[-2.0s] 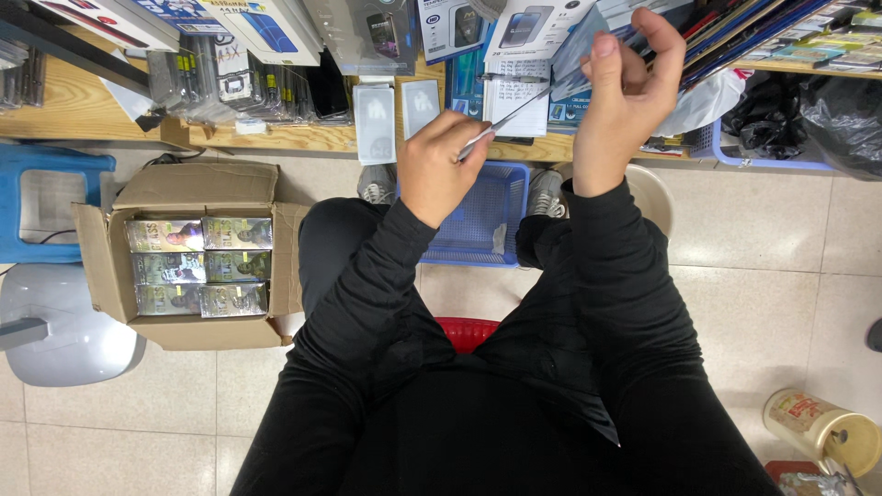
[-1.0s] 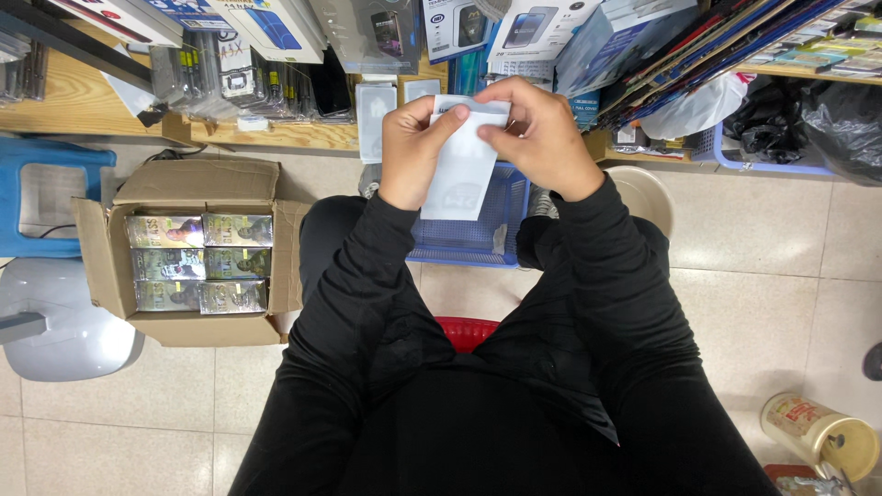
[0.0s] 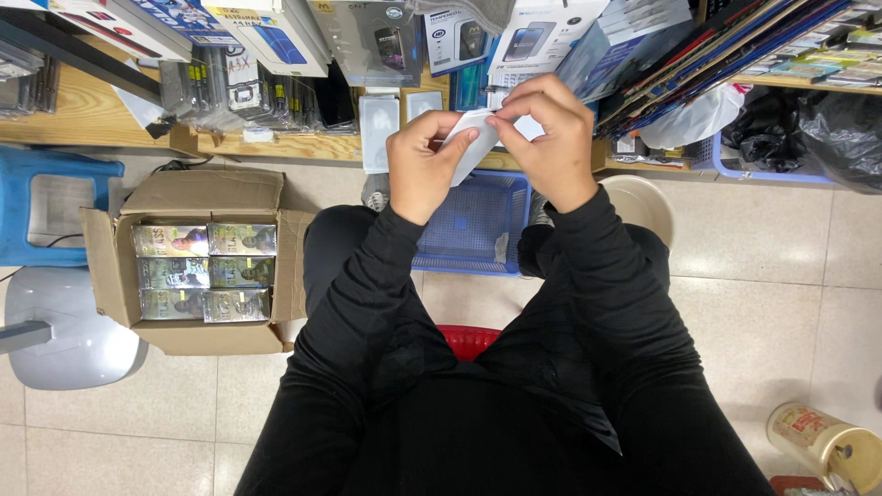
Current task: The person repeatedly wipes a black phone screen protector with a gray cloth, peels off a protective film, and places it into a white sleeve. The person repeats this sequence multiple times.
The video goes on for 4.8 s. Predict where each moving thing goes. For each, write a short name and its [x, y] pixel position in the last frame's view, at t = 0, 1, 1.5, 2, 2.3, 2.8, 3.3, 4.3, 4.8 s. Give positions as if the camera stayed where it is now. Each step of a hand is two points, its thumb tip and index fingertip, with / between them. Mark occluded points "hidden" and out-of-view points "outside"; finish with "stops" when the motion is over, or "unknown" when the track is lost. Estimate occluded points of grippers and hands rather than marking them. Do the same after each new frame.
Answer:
white paper sleeve: [471, 143] [502, 117] [486, 115] [474, 118] [475, 137] [473, 129] [474, 122] [483, 107] [463, 118]
left hand: [473, 136]/[470, 130] [456, 133]/[468, 123] [457, 130]/[473, 125] [454, 133]/[473, 124] [471, 135]/[481, 122] [413, 98]/[416, 102] [464, 120]/[431, 97] [432, 103]/[425, 81] [425, 108]/[398, 57]
right hand: [491, 118]/[500, 123] [470, 141]/[476, 138] [482, 136]/[489, 146] [480, 139]/[484, 140] [485, 140]/[488, 108] [474, 163]/[473, 156] [489, 118]/[524, 101] [513, 104]/[526, 84] [489, 116]/[501, 74]

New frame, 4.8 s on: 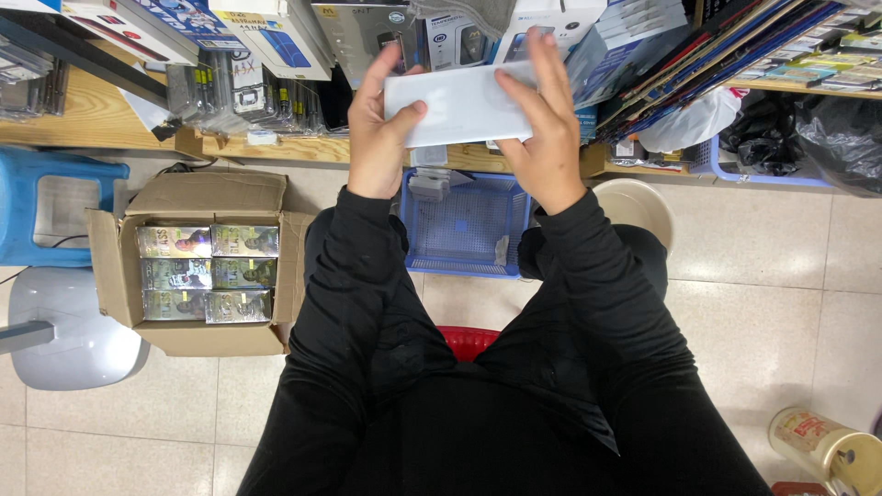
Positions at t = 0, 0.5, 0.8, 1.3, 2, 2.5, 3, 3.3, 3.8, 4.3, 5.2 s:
white paper sleeve: [462, 105] [482, 117] [483, 113] [471, 109] [423, 142] [451, 91] [401, 132] stops
white paper sleeve: [429, 154] [429, 154] [429, 154] [429, 154] [429, 154] [429, 154] [503, 79] [506, 80] [487, 121] [503, 122] [507, 179]
left hand: [427, 110]/[401, 61] [466, 132]/[438, 106] [468, 130]/[441, 94] [436, 115]/[415, 71] [541, 180]/[543, 159] [654, 329]/[660, 296] [676, 331]/[669, 332] [680, 345]/[666, 331] [587, 189]/[582, 159] [447, 76]/[523, 86] [456, 140]/[523, 155]
right hand: [489, 118]/[501, 77] [489, 126]/[541, 56] [477, 127]/[559, 51] [509, 113]/[527, 74] [475, 145]/[473, 135] [437, 135]/[430, 114] [482, 103]/[527, 90] [477, 113]/[530, 97] [493, 149]/[498, 146] [483, 177]/[481, 183] [571, 160]/[539, 102]

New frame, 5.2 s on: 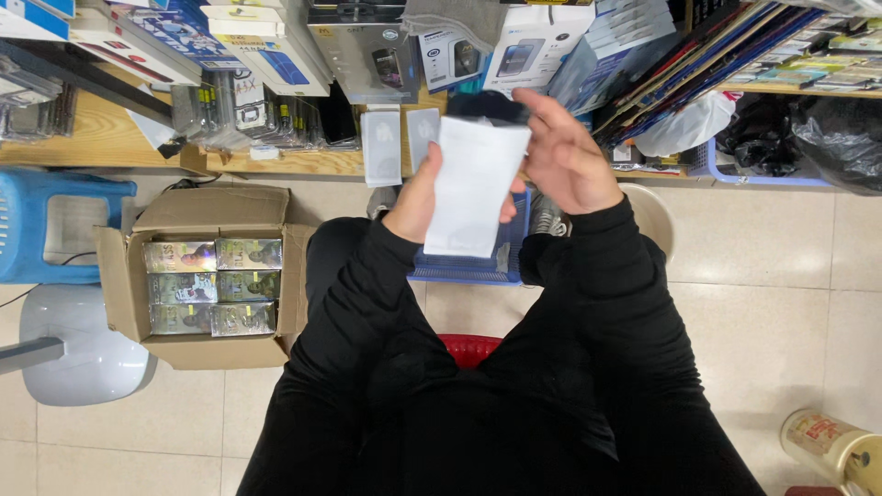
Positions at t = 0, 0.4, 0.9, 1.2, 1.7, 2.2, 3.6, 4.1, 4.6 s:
white paper sleeve: hidden [546, 221] [540, 234] [522, 225] [451, 195] [393, 221] [344, 180] hidden [394, 140]
black screen protector: [488, 110] [550, 145] [619, 93] [530, 148] [478, 180] [463, 169] [459, 170] [440, 152] [475, 194]
left hand: [436, 147]/[505, 158] [478, 191]/[563, 216] [513, 223]/[570, 224] [473, 165]/[553, 184] [442, 145]/[518, 154] [426, 134]/[485, 129] [430, 131]/[491, 140] [394, 114]/[457, 105] [456, 150]/[482, 153]
right hand: [550, 161]/[517, 105] [611, 150]/[543, 95] [709, 63]/[652, 15] [601, 84]/[552, 60] [552, 124]/[512, 84] [489, 190]/[466, 120] [490, 199]/[480, 124] [438, 259]/[400, 208] [494, 198]/[472, 130]

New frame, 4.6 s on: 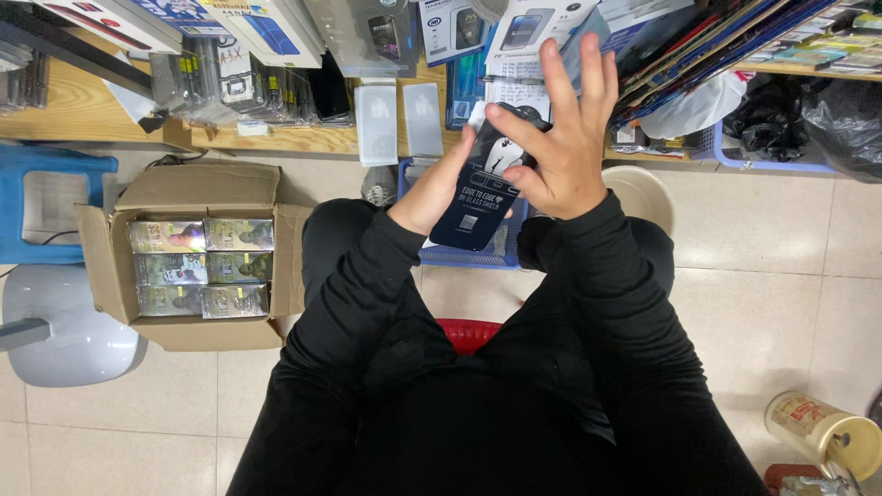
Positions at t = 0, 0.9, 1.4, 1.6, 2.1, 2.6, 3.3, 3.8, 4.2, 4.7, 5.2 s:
white paper sleeve: [474, 121] [435, 100] [499, 207] [491, 198] [452, 154] [448, 154] [438, 185] [436, 185] [432, 181] [418, 157] [477, 183]
black screen protector: [485, 180] [473, 156] [474, 159] [460, 149] [411, 113] [396, 105] [425, 112] [423, 111] [410, 109] [434, 114] [489, 155]
left hand: [469, 133]/[493, 138] [436, 116]/[504, 134] [442, 109]/[504, 122] [429, 102]/[492, 112] [371, 84]/[436, 83] [344, 82]/[411, 46] [362, 85]/[377, 46] [361, 86]/[382, 45] [346, 83]/[371, 42] [389, 79]/[397, 35] [502, 157]/[503, 93]
right hand: [508, 186]/[488, 113] [516, 153]/[525, 72] [524, 155]/[522, 84] [507, 186]/[491, 114] [479, 247]/[444, 183] [478, 239]/[445, 178] [474, 238]/[448, 178] [488, 228]/[457, 172] [495, 219]/[472, 157] [474, 240]/[439, 191] [522, 182]/[482, 130]

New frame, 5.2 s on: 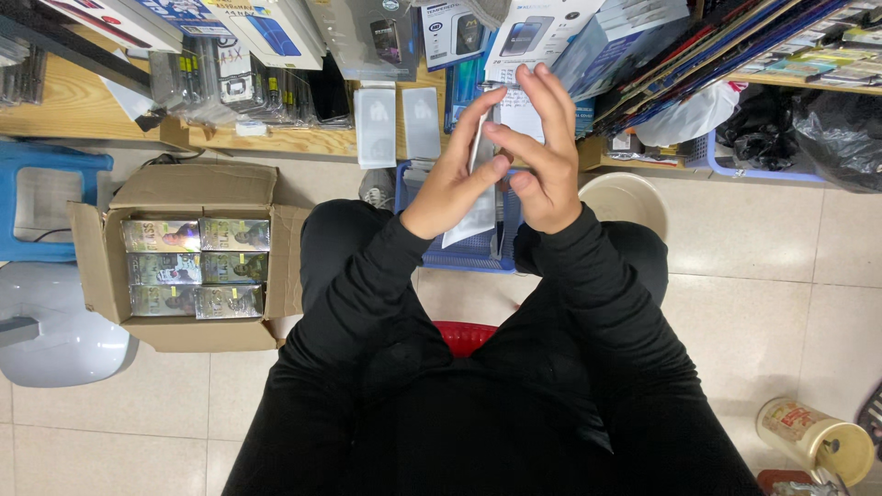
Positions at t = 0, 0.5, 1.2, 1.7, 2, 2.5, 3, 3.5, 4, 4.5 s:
white paper sleeve: [477, 186] [484, 151] [459, 131] [458, 127] [459, 127] [460, 122] [487, 138] [482, 235] [492, 239] [497, 240]
black screen protector: [489, 158] [510, 154] [551, 153] [544, 149] [543, 149] [547, 150] [528, 130] [508, 144] [542, 170] [549, 169]
left hand: [502, 161]/[504, 98] [526, 205]/[486, 88] [493, 150]/[453, 77] [491, 142]/[456, 78] [490, 142]/[459, 81] [492, 144]/[463, 81] [516, 170]/[491, 94] [469, 146]/[530, 147] [495, 169]/[556, 188] [501, 182]/[557, 185]
right hand: [522, 185]/[482, 134] [540, 162]/[507, 94] [624, 109]/[538, 82] [613, 97]/[538, 74] [614, 100]/[537, 77] [619, 109]/[535, 83] [571, 115]/[563, 61] [574, 113]/[567, 73] [607, 141]/[547, 83] [612, 138]/[550, 100]

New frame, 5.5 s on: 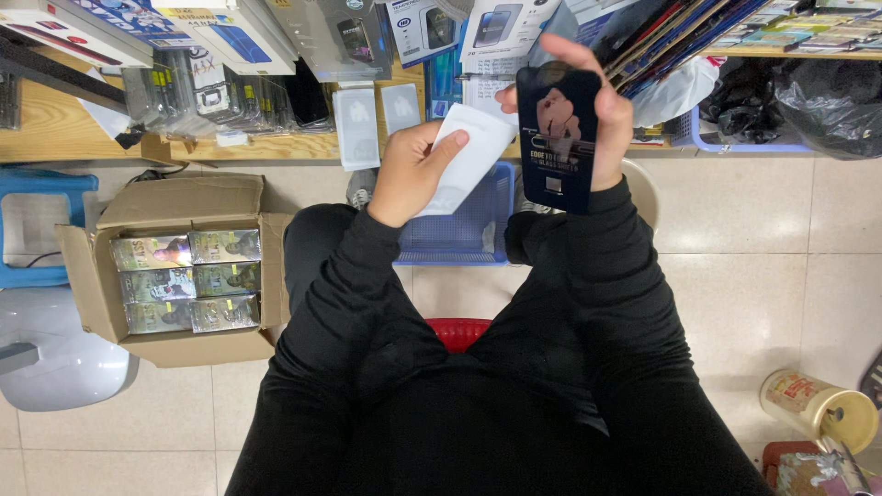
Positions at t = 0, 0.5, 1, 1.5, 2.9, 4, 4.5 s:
white paper sleeve: [462, 160] [459, 132] [454, 129] [458, 138] [480, 200] [489, 206] [472, 204]
black screen protector: [557, 135] [532, 145] [525, 145] [533, 146] [561, 109] [519, 108] [485, 124]
left hand: [464, 141]/[455, 166] [457, 139]/[447, 151] [452, 137]/[446, 143] [456, 150]/[447, 158] [495, 189]/[458, 196] [500, 177]/[504, 175] [480, 158]/[470, 172]
right hand: [599, 97]/[542, 44] [545, 117]/[518, 54] [533, 124]/[515, 55] [543, 115]/[529, 44] [620, 60]/[531, 53] [575, 65]/[513, 37] [535, 92]/[486, 52]

